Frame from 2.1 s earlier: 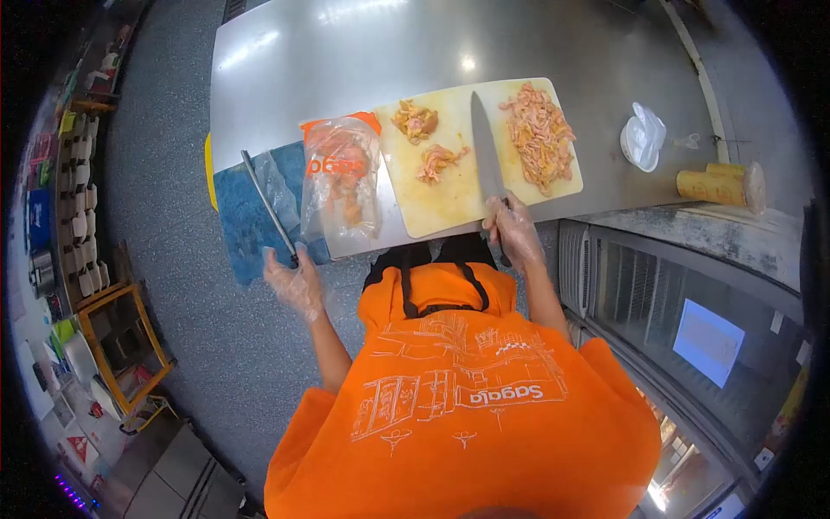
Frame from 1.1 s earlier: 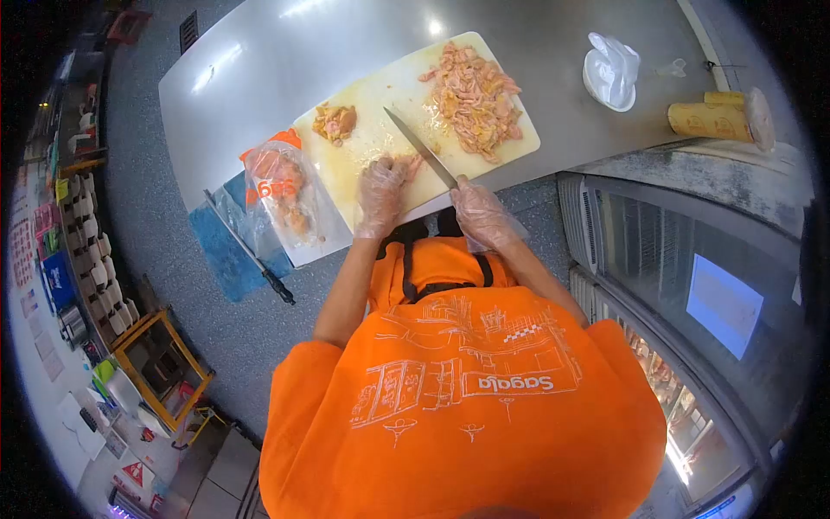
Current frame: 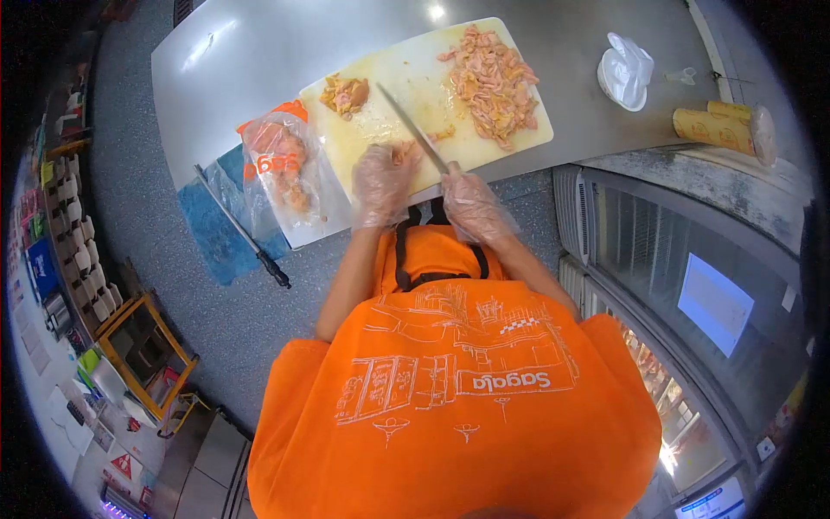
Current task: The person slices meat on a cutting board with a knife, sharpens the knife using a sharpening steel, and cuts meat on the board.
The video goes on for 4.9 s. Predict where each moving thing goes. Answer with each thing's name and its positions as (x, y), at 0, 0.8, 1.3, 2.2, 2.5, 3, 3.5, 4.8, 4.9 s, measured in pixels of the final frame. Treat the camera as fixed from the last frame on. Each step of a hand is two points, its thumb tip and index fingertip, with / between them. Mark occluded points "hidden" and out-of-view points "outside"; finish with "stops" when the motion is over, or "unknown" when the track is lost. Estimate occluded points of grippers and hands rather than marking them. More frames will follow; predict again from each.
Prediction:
chef's knife: (423, 140) (387, 71) (471, 116) (421, 135) (423, 134) (465, 144) (450, 143) (428, 62) (422, 50)
piece of raw meat: (403, 153) (390, 151) (396, 154) (401, 140) (408, 139) (408, 138) (422, 131) hidden hidden
left hand: (422, 152)/(402, 161) (401, 160)/(395, 153) (406, 152)/(393, 156) (377, 150)/(372, 159) (413, 132)/(400, 133) (405, 146)/(403, 131) (423, 138)/(413, 129) (425, 151)/(425, 147) (419, 153)/(421, 147)
right hand: (448, 177)/(455, 178) (395, 95)/(405, 92) (480, 158)/(487, 155) (439, 172)/(446, 174) (440, 170)/(449, 170) (468, 181)/(475, 182) (459, 188)/(464, 190) (430, 105)/(436, 94) (428, 77)/(436, 71)

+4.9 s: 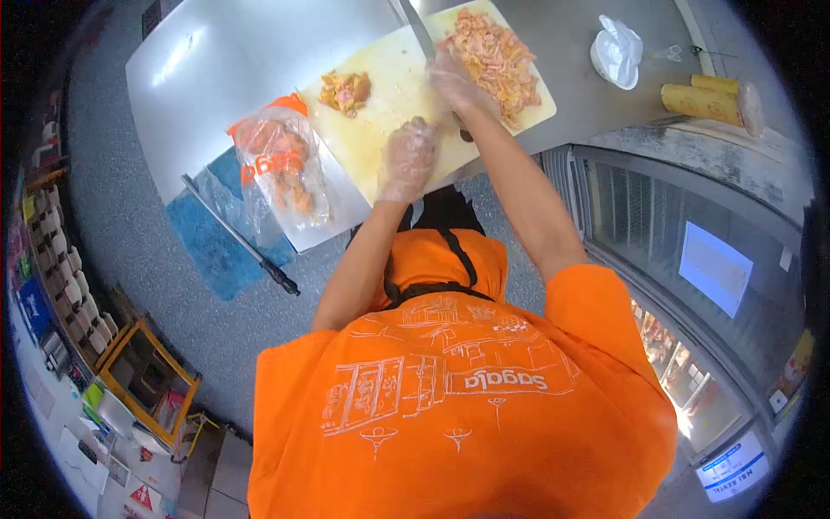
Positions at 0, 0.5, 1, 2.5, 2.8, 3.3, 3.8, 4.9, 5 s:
chef's knife: (423, 36) (462, 100) (485, 92) (458, 118) (462, 117) (445, 101) (489, 116) (442, 136) (451, 121)
piece of raw meat: hidden (448, 127) (446, 129) (434, 127) (435, 126) (438, 129) (415, 141) (419, 134) (425, 128)
left hand: (427, 142)/(428, 135) (429, 152)/(432, 144) (422, 151)/(419, 147) (443, 165)/(446, 148) (442, 159)/(442, 148) (427, 128)/(424, 124) (415, 135)/(404, 121) (416, 144)/(409, 138) (413, 148)/(410, 143)
right hand: (430, 63)/(437, 57) (486, 139)/(491, 142) (505, 134)/(506, 133) (486, 152)/(488, 151) (487, 160)/(491, 157) (469, 144)/(474, 137) (508, 166)/(513, 164) (475, 168)/(481, 166) (474, 163)/(479, 162)

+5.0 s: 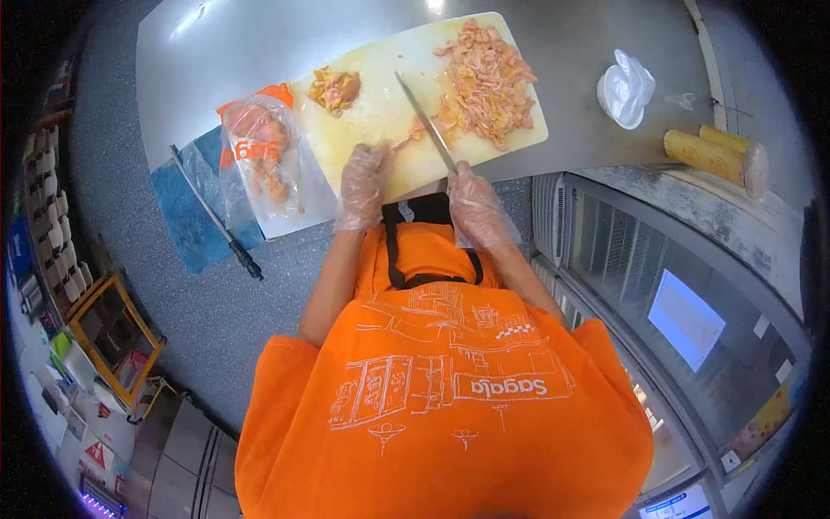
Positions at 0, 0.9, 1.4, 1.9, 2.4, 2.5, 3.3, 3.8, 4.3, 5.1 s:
chef's knife: (433, 134) (382, 43) (444, 115) (432, 107) (414, 74) (393, 41) (544, 102) (519, 105) (497, 109) (440, 131)
piece of raw meat: (406, 138) (399, 151) (424, 135) (425, 131) (440, 126) (442, 125) (466, 117) hidden hidden hidden
piece of raw meat: (275, 188) (275, 188) (275, 188) (275, 188) (275, 188) (275, 188) (275, 188) (275, 188) (265, 195) (396, 122)
left hand: (390, 156)/(388, 150) (397, 159)/(396, 155) (410, 152)/(409, 151) (417, 144)/(413, 141) (411, 151)/(410, 146) (412, 152)/(410, 146) (476, 126)/(458, 106) (351, 101)/(337, 83) (276, 186)/(270, 190) (390, 125)/(380, 111)
right hand: (449, 180)/(455, 179) (399, 75)/(407, 76) (463, 164)/(464, 154) (459, 156)/(457, 144) (430, 125)/(429, 112) (415, 86)/(415, 76) (546, 127)/(549, 118) (530, 145)/(528, 139) (515, 151)/(517, 141) (467, 162)/(470, 159)

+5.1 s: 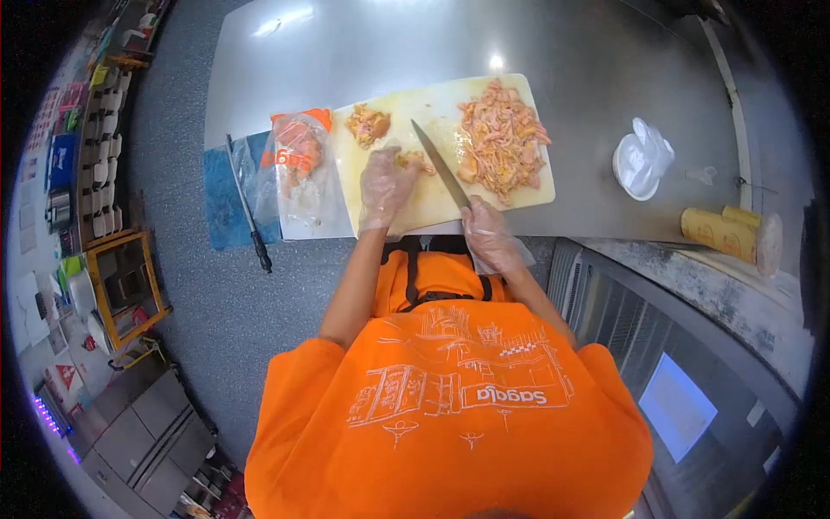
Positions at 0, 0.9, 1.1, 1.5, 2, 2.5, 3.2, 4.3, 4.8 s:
chef's knife: (447, 176) (444, 178) (449, 185) (473, 179) (476, 175) (480, 178) (438, 183) (431, 106) (460, 183)
piece of raw meat: (412, 162) (415, 167) (415, 170) (392, 159) (419, 176) (401, 172) (410, 173) (412, 179) (414, 186)
left hand: (405, 164)/(399, 150) (411, 174)/(397, 182) (406, 169)/(399, 181) (403, 175)/(398, 168) (416, 210)/(421, 197) (403, 157)/(400, 165) (413, 210)/(426, 191) (406, 213)/(412, 199) (419, 182)/(406, 170)
right hand: (466, 209)/(471, 207) (464, 212)/(468, 212) (469, 218)/(474, 217) (491, 215)/(496, 213) (483, 214)/(485, 216) (483, 215)/(489, 216) (455, 218)/(460, 219) (434, 149)/(441, 134) (468, 219)/(475, 217)

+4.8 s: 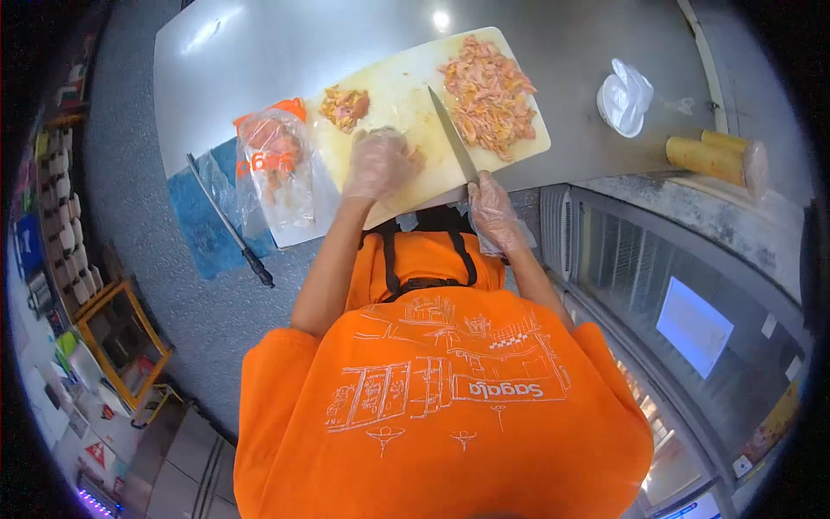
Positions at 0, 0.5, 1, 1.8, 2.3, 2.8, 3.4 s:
chef's knife: (458, 148) (475, 145) (448, 145) (461, 140) (435, 80) (460, 126) (465, 127)
piece of raw meat: (411, 160) (425, 141) (426, 145) (438, 149) (423, 155) (439, 144) (432, 146)
left hand: (417, 155)/(400, 145) (418, 175)/(430, 153) (428, 182)/(431, 165) (420, 175)/(422, 164) (419, 178)/(422, 170) (430, 144)/(422, 146) (421, 138)/(418, 141)
right hand: (474, 183)/(480, 180) (489, 183)/(492, 182) (468, 181)/(471, 179) (472, 176)/(477, 175) (442, 127)/(444, 112) (474, 165)/(479, 157) (482, 167)/(485, 162)

